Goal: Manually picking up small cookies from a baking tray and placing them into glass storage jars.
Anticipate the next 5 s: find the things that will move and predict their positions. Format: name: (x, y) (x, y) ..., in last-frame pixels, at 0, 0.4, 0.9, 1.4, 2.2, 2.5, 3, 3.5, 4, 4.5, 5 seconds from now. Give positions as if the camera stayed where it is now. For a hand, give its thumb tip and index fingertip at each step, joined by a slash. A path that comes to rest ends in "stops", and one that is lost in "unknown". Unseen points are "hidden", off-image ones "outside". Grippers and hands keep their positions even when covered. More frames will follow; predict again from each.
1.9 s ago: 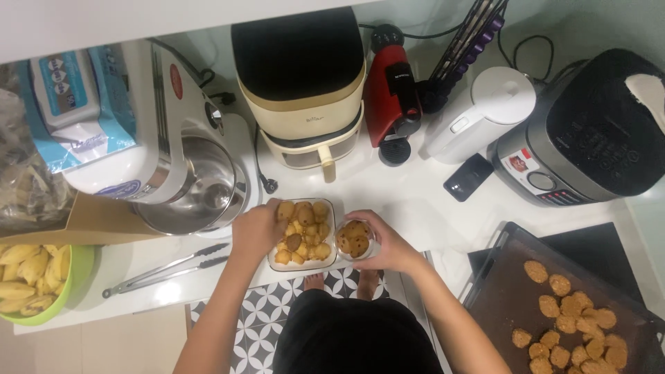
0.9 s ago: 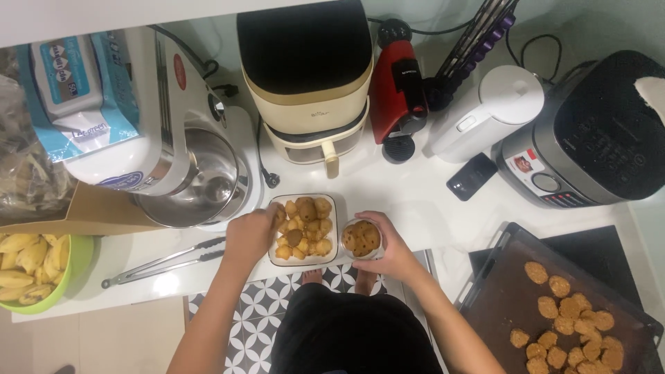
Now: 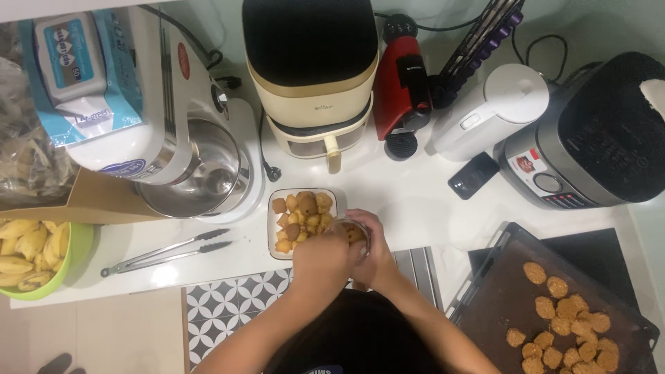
clear jar of dark brown cookies: (354, 237) (373, 229) (371, 227) (363, 226) (365, 235) (360, 233) (360, 241) (371, 235) (423, 279) outside outside
round chocolate chip cookie: (306, 204) (306, 204) (306, 204) (332, 216) hidden hidden hidden hidden hidden hidden hidden
small brown oval cookie: (292, 232) (292, 232) (292, 232) (292, 232) (292, 232) (292, 232) (292, 232) (288, 231) (300, 204) (484, 327) (500, 337)
left hand: (358, 248)/(348, 242) (280, 207)/(277, 203) (295, 223)/(289, 210) (323, 215)/(317, 214) (308, 209)/(292, 199) (347, 250)/(338, 227) (337, 250)/(337, 244) (292, 241)/(283, 226) (316, 208)/(308, 195) (477, 327)/(472, 308) (508, 324)/(498, 305)
right hand: (333, 255)/(355, 216) (355, 249)/(377, 207) (354, 249)/(375, 203) (349, 255)/(361, 203) (353, 261)/(360, 211) (348, 260)/(358, 210) (347, 265)/(359, 220) (357, 259)/(374, 212) (389, 287)/(431, 252) outside outside

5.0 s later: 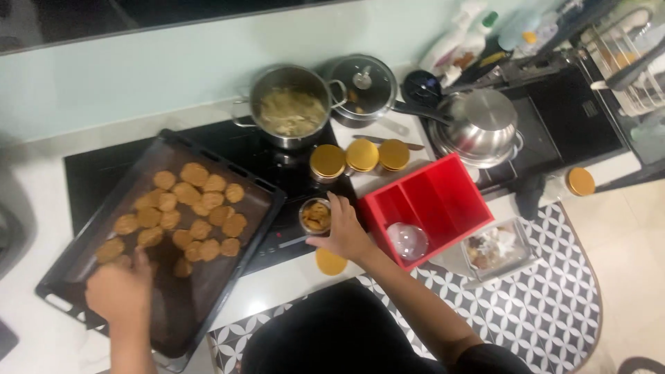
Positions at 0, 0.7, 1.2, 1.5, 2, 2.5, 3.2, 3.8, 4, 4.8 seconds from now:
clear jar for small golden cookies: (407, 241) (404, 230) (328, 233) (236, 276) outside outside outside outside outside outside
gold jar lid: hidden hidden (306, 239) (190, 308) outside outside stops
small brown oval cookie: (128, 285) (131, 260) stops
left hand: (145, 255)/(130, 263) (365, 259)/(373, 233) (314, 243)/(302, 223) (222, 285)/(211, 270) outside outside outside outside outside outside
right hand: (313, 239)/(329, 196) (408, 254)/(407, 209) (331, 229)/(318, 217) (248, 259)/(223, 243) outside/(110, 367) outside outside outside outside outside

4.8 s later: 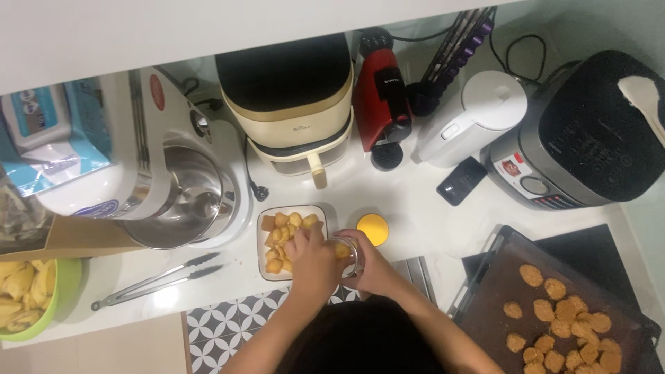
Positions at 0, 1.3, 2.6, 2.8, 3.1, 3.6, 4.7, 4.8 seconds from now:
clear jar for small golden cookies: (346, 256) (343, 241) (341, 241) (341, 239) (338, 243) (346, 250) (336, 244) (339, 246)
left hand: (349, 260)/(337, 247) (287, 245)/(281, 227) (292, 236)/(277, 233) (293, 237)/(278, 232) (325, 257)/(324, 238) (344, 257)/(343, 254) (334, 252)/(329, 237) (338, 249)/(335, 235)
right hand: (338, 285)/(338, 236) (341, 267)/(344, 219) (339, 265)/(339, 219) (340, 266)/(340, 219) (332, 269)/(331, 222) (339, 277)/(335, 228) (328, 270)/(328, 223) (332, 271)/(331, 223)

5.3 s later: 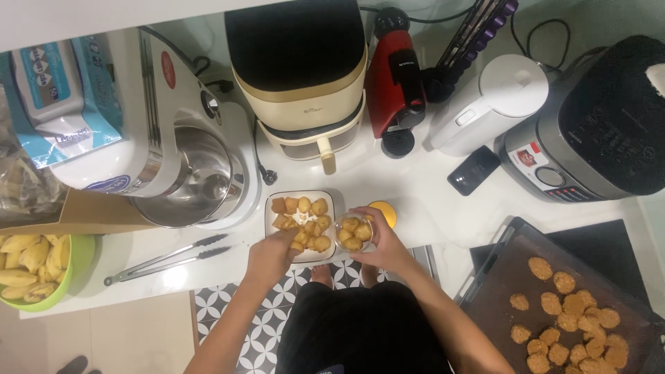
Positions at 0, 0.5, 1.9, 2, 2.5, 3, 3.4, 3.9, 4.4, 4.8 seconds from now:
clear jar for small golden cookies: (354, 233) (345, 235) (346, 228) (356, 226) (369, 231) (355, 230) (364, 227) (363, 230) (362, 228) (356, 229)
left hand: (299, 251)/(296, 236) (301, 233)/(294, 232) (329, 226)/(324, 214) (305, 219)/(305, 210) (312, 252)/(313, 245) (340, 237)/(341, 226) (312, 241)/(314, 229) (315, 247)/(315, 227) (312, 244)/(315, 226) (314, 229)/(307, 213)
right hand: (353, 257)/(356, 210) (340, 257)/(345, 213) (338, 254)/(345, 204) (350, 250)/(359, 202) (364, 255)/(371, 208) (349, 253)/(354, 207) (358, 252)/(367, 205) (358, 252)/(367, 205) (358, 252)/(366, 206) (352, 253)/(358, 206)

